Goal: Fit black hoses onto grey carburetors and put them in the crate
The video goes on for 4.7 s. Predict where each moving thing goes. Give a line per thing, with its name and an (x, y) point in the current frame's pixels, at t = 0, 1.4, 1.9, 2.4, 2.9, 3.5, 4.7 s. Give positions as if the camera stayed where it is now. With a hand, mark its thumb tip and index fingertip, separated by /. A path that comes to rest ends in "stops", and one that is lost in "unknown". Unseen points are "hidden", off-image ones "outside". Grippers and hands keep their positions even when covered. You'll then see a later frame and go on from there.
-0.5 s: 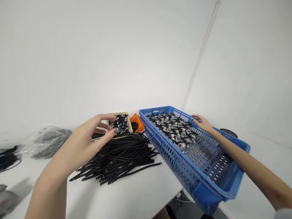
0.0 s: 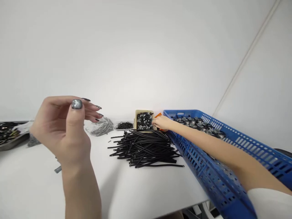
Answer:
grey metal carburetor: (59, 167) (59, 167) (83, 171) (88, 172) (158, 127) (148, 113) (151, 115)
metal cap with curved black rubber sleeve: hidden (162, 109) (167, 109) (164, 109) (164, 108) (153, 107) (158, 111)
left hand: (83, 103)/(84, 104) (62, 176)/(56, 172) (79, 164)/(71, 175) (95, 170)/(72, 171) (156, 137)/(147, 122) (148, 126)/(144, 111) (153, 128)/(147, 116)
right hand: (156, 125)/(153, 126) (161, 109)/(160, 105) (167, 106)/(166, 103) (163, 107)/(162, 104) (165, 104)/(161, 102) (153, 111)/(146, 103) (152, 115)/(148, 110)

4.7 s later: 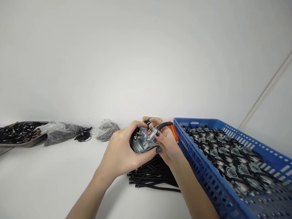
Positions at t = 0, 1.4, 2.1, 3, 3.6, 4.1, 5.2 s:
grey metal carburetor: (144, 141) (143, 140) (143, 139) (141, 139) (145, 148) (126, 127) (83, 112)
metal cap with curved black rubber sleeve: (162, 126) (162, 124) (164, 125) (162, 126) (165, 128) (124, 98) (54, 95)
left hand: (155, 147)/(149, 131) (152, 146)/(148, 125) (153, 145)/(148, 124) (150, 145)/(146, 122) (152, 149)/(149, 124) (116, 112)/(127, 110) (55, 111)/(88, 103)
right hand: (153, 132)/(151, 122) (162, 134)/(154, 129) (157, 132)/(154, 128) (158, 133)/(149, 129) (166, 128)/(161, 126) (172, 119)/(167, 114) (147, 136)/(144, 136)

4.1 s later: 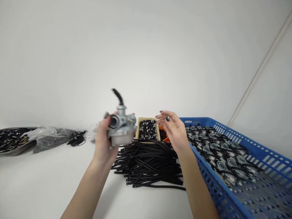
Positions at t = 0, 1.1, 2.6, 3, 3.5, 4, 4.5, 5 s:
grey metal carburetor: (122, 128) (77, 115) (124, 123) (124, 124) (121, 123) (119, 126) (123, 125) (128, 125)
metal cap with curved black rubber sleeve: (119, 99) (47, 99) (116, 101) (115, 101) (112, 101) (111, 104) (114, 101) (123, 103)
long black rubber hose: hidden hidden (177, 133) (174, 130) (176, 139) (165, 138) (173, 130) (172, 116)
left hand: (112, 113)/(122, 111) (48, 114)/(82, 105) (122, 115)/(119, 113) (120, 115)/(117, 112) (122, 117)/(113, 113) (126, 121)/(109, 115) (124, 118)/(116, 114) (131, 118)/(121, 113)
right hand: (165, 117)/(160, 113) (143, 136)/(140, 137) (143, 128)/(143, 133) (144, 127)/(146, 132) (141, 129)/(142, 134) (139, 130)/(142, 135) (140, 129)/(139, 132) (145, 127)/(157, 124)

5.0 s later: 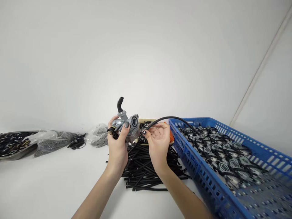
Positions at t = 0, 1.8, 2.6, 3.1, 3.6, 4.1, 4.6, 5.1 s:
grey metal carburetor: (125, 128) (139, 138) (100, 129) (83, 123) (87, 120) (92, 119) (95, 120) (97, 120)
metal cap with curved black rubber sleeve: (120, 106) (143, 112) (85, 96) (67, 92) (81, 95) (87, 95) (91, 96) (91, 95)
long black rubber hose: (170, 117) (107, 125) (73, 130) (96, 122) (103, 120) (102, 121) (106, 121) (106, 120)
left hand: (128, 121)/(119, 116) (131, 118)/(138, 123) (95, 115)/(100, 111) (81, 113)/(76, 106) (85, 112)/(80, 105) (91, 112)/(85, 105) (92, 112)/(89, 105) (93, 112)/(94, 105)
right hand: (143, 129)/(155, 126) (145, 152)/(139, 119) (110, 120)/(108, 105) (79, 131)/(92, 116) (107, 123)/(114, 119) (115, 126)/(105, 126) (116, 124)/(113, 124) (108, 126)/(115, 114)

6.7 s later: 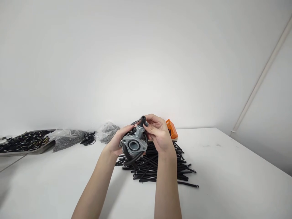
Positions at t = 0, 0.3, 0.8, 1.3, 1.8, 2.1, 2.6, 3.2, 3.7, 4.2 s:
grey metal carburetor: (134, 145) (124, 130) (128, 154) (117, 192) (118, 191) (119, 192) (119, 191) (122, 194) (129, 197) (131, 203)
metal cap with curved black rubber sleeve: (142, 122) (126, 106) (130, 134) (109, 173) (119, 171) (118, 170) (119, 169) (116, 169) (119, 175) (122, 176)
long black rubber hose: (130, 160) (126, 141) (133, 163) (121, 188) (122, 197) (122, 197) (123, 196) (123, 198) (129, 202) (132, 203)
left hand: (135, 123)/(144, 128) (115, 112)/(128, 114) (122, 140)/(122, 131) (110, 184)/(109, 175) (117, 182)/(118, 171) (118, 183)/(118, 172) (118, 182)/(118, 172) (129, 200)/(119, 176) (128, 210)/(123, 181) outside/(119, 183)
right hand: (140, 121)/(138, 121) (148, 122)/(143, 115) (124, 167)/(126, 147) (113, 197)/(121, 195) (143, 143)/(142, 145) (159, 134)/(157, 132) (150, 115)/(149, 114) (128, 166)/(121, 167) (131, 216)/(133, 187) (133, 212)/(137, 181)

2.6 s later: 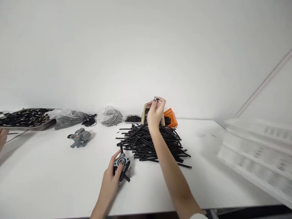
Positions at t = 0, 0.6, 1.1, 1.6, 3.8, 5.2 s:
grey metal carburetor: (121, 167) (124, 170) (130, 172) (132, 176) (189, 116) hidden
metal cap with curved black rubber sleeve: (121, 149) (118, 149) (121, 154) (124, 155) (182, 112) (187, 120)
long black rubber hose: (125, 171) (124, 172) (130, 176) (133, 177) hidden hidden
grey metal carburetor: (80, 138) (80, 138) (80, 138) (80, 138) (141, 176) (144, 177)
left hand: (121, 160)/(120, 151) (130, 175)/(121, 155) (129, 182)/(124, 159) (133, 191)/(121, 160) (140, 176)/(138, 173) (149, 195)/(144, 160)
right hand: (156, 101)/(155, 99) (132, 146)/(125, 147) (132, 186)/(134, 165) (134, 183)/(138, 160) (184, 108)/(186, 107) (170, 72)/(170, 66)

